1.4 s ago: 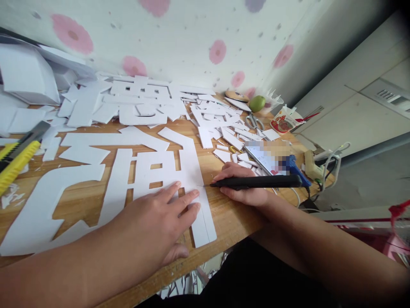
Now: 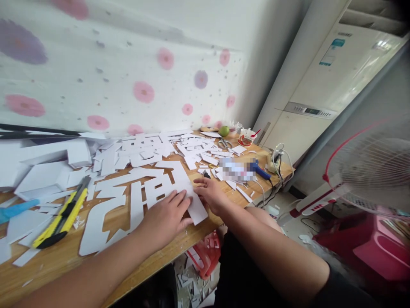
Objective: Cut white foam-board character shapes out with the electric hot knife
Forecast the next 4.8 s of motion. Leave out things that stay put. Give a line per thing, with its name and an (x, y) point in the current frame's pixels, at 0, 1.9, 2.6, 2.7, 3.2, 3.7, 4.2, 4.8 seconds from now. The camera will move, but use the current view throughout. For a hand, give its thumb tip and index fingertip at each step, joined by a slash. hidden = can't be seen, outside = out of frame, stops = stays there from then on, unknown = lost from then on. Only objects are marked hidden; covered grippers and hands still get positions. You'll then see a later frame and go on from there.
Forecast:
white foam-board character cutout: (140, 193) (87, 202) (147, 186) (148, 187) (113, 170) (115, 170) (116, 171) (130, 170)
black utility knife: (206, 176) (206, 176) (212, 191) (212, 192) (215, 200) (214, 188) (177, 196) (177, 194)
left hand: (187, 217)/(190, 199) (149, 225)/(128, 200) (196, 216)/(189, 202) (198, 210)/(191, 203) (173, 186)/(163, 183) unknown
right hand: (192, 190)/(191, 183) (201, 160)/(196, 159) (196, 170)/(190, 172) (195, 169)/(190, 172) (199, 184)/(202, 174) (206, 184)/(197, 175) (172, 209)/(163, 192) (170, 209)/(165, 195)

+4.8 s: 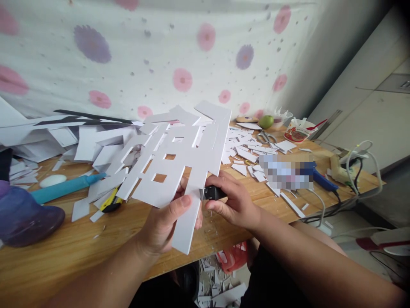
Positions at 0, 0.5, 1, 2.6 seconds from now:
black utility knife: (213, 193) (217, 188) (219, 187) (215, 181)
left hand: (194, 196)/(196, 199) (194, 201)/(193, 214) (196, 207)/(196, 217) (194, 200)/(194, 211)
right hand: (205, 210)/(200, 191) (208, 203)/(203, 187) (209, 204)/(206, 189) (215, 186)/(209, 194)

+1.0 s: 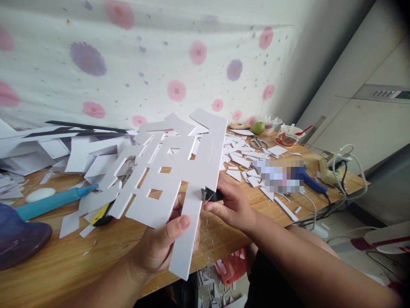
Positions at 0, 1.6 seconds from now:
right hand: (202, 212)/(200, 198) (208, 194)/(203, 202)

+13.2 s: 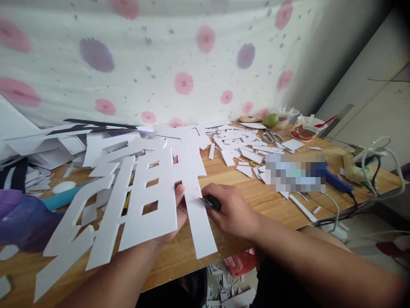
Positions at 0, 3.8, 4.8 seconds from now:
black utility knife: (211, 203) (201, 205) (203, 200)
right hand: (208, 207)/(201, 205) (194, 206)/(190, 203) (195, 202)/(189, 194)

